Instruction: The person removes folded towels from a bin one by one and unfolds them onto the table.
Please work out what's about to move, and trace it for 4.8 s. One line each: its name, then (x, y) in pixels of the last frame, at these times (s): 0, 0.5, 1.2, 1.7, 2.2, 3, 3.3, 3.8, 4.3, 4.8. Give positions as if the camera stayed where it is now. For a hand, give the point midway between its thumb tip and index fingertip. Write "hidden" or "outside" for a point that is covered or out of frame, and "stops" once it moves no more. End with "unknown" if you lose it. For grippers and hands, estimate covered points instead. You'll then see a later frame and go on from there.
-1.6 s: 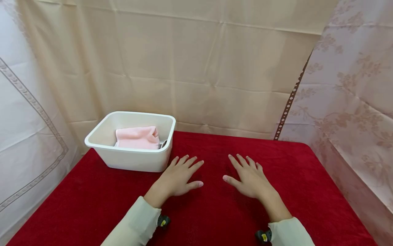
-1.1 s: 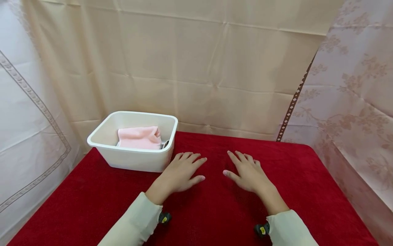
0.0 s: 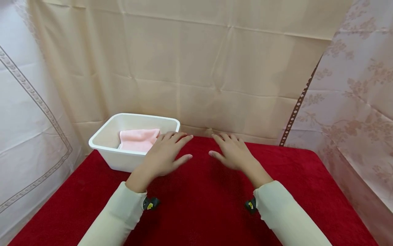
left hand: (192, 146) (169, 139) (131, 133) (108, 132) (95, 133) (92, 138) stops
right hand: (211, 144) (196, 138) (172, 131) (159, 129) (158, 128) (149, 130) (147, 133) (146, 135) (145, 139) (150, 141)

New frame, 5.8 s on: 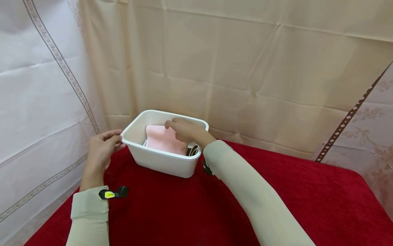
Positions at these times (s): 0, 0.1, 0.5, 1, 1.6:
right hand: (172, 132) (172, 132) (173, 131) (174, 127) (172, 121)

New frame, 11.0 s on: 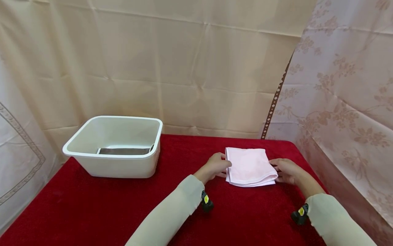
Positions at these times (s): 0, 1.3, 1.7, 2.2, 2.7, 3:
pink folded towel: (250, 166) (251, 167) (250, 162) (245, 163) (239, 170) (239, 172)
left hand: (230, 161) (235, 165) (235, 163) (231, 169) (228, 178) (225, 178)
right hand: (268, 164) (264, 166) (264, 159) (255, 156) (248, 162) (249, 163)

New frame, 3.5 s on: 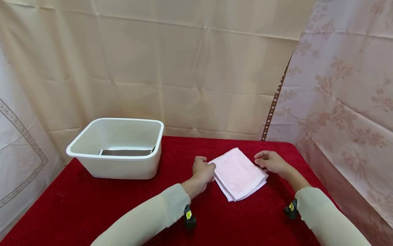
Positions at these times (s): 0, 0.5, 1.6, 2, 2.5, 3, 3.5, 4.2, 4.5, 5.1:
left hand: (210, 163) (209, 158) (215, 165) (215, 164) (216, 163) (218, 169) (220, 179) (214, 169) (215, 167) (218, 166)
right hand: (255, 161) (263, 168) (257, 174) (258, 170) (259, 164) (258, 157) (251, 155) (256, 160) (259, 165) (255, 169)

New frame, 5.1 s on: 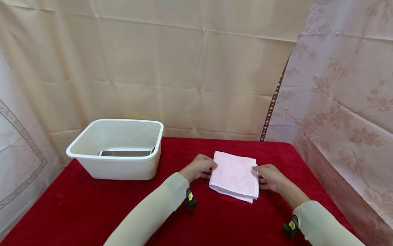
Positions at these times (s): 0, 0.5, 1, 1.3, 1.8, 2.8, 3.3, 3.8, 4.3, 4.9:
left hand: (217, 166) (219, 167) (218, 166) (219, 165) (220, 163) (219, 169) (218, 170) (220, 177) (219, 176) (218, 170)

